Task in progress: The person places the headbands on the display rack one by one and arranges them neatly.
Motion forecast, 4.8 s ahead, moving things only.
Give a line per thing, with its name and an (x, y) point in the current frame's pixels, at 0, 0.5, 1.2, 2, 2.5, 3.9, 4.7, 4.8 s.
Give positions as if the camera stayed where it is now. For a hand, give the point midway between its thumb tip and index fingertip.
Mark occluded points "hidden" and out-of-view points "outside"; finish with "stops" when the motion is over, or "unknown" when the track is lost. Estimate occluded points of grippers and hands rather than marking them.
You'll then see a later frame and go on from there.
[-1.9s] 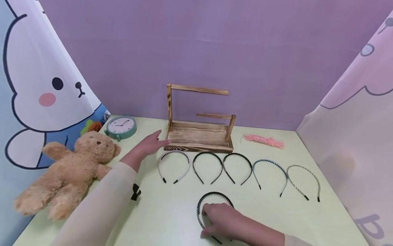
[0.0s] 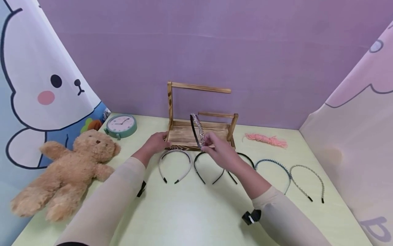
black headband with silver rhinestones: (197, 131) (198, 120) (222, 123) (230, 124) stops
right hand: (202, 146) (200, 134) (219, 133) (228, 136) (229, 137) (289, 156) (295, 186) (296, 186)

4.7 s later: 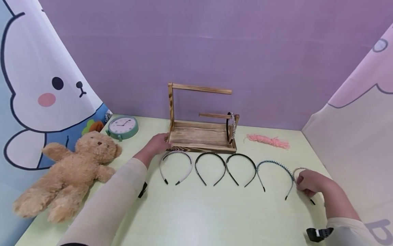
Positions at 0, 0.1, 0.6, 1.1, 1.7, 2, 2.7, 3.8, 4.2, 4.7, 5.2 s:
thin pale beaded headband: (308, 184) (308, 185) (309, 179) (296, 153) (274, 130) (256, 123) (203, 123) (218, 127) stops
right hand: (297, 188) (299, 187) (302, 179) (297, 154) (279, 136) (261, 134) (212, 133) (218, 135) (219, 137) (221, 137) (238, 143)

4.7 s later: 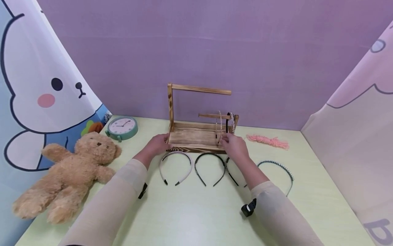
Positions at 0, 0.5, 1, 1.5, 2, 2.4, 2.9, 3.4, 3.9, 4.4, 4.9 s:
blue toothed headband: (275, 177) (275, 177) (275, 177) (272, 172) (273, 158) (266, 136) (256, 107) (241, 94) (222, 90) (195, 94) (180, 99)
right hand: (220, 137) (237, 143) (259, 163) (262, 169) (265, 156) (266, 137) (261, 114) (245, 101) (226, 97) (199, 100) (182, 105)

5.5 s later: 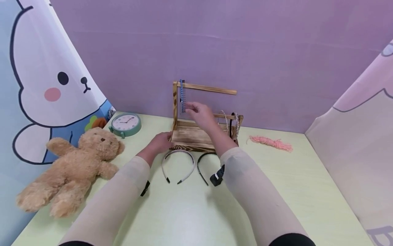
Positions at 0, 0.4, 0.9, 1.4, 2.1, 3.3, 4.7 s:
black headband with silver rhinestones: (248, 171) (248, 171) (248, 171) (248, 171) (245, 171) (259, 124) (215, 93)
right hand: (184, 106) (189, 112) (211, 128) (228, 155) (230, 167) (258, 126) (215, 99)

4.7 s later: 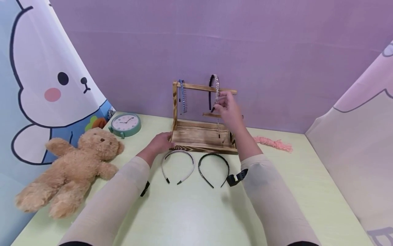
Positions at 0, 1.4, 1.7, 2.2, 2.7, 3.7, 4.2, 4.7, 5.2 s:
black headband with silver rhinestones: (214, 93) (196, 100) stops
black headband with purple rhinestones: (214, 169) (214, 169) (214, 169) (214, 169) (214, 169) (213, 169) (219, 168) (240, 163) (263, 146)
right hand: (215, 100) (197, 107) (197, 106) (196, 103) (203, 110) (202, 177) (207, 173) (233, 161) (258, 152)

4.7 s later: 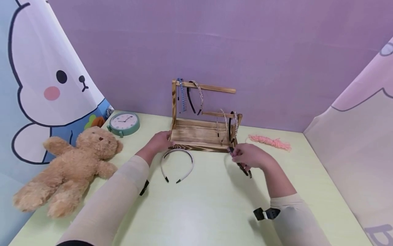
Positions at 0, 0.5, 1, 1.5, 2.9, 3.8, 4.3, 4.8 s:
black headband with purple rhinestones: (239, 162) (261, 144) (248, 126) (257, 122) (214, 93) (208, 100) stops
right hand: (232, 159) (257, 150) (259, 132) (265, 127) (215, 104) (206, 112) (208, 114) (193, 144)

